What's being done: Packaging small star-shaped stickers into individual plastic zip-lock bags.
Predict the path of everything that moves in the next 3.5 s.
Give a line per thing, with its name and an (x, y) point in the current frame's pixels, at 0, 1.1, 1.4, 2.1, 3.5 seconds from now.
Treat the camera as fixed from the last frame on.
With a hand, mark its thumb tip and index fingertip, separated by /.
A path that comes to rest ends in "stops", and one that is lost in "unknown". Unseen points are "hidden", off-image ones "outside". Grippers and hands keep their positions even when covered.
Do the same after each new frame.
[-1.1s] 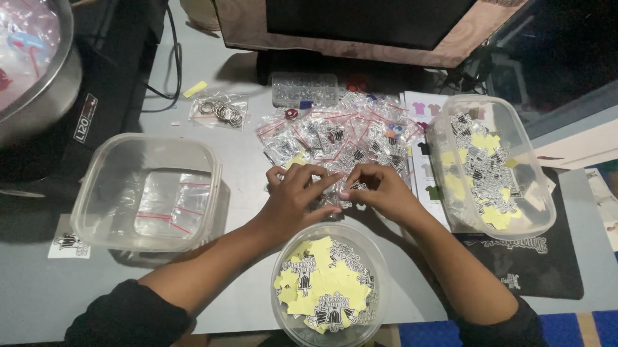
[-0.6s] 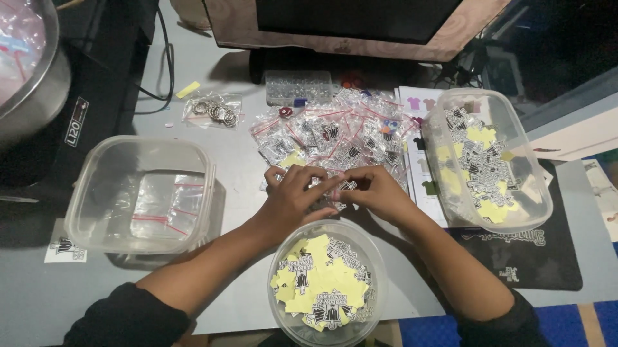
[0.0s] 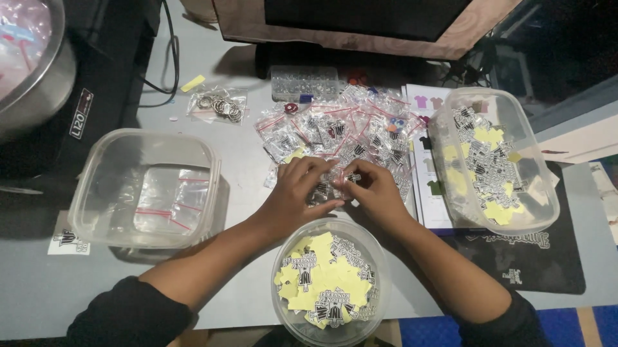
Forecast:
small zip-lock bag with black-and-white sticker: (326, 188) (331, 179) (332, 182) (335, 175) (329, 177)
left hand: (339, 204)/(339, 164) (333, 191)/(330, 167) (329, 186)/(329, 165) (328, 186)/(321, 164) (325, 186)/(324, 163)
right hand: (337, 187)/(338, 179) (345, 184)/(351, 175) (346, 194)/(348, 185) (351, 176)/(349, 170) (341, 186)/(346, 181)

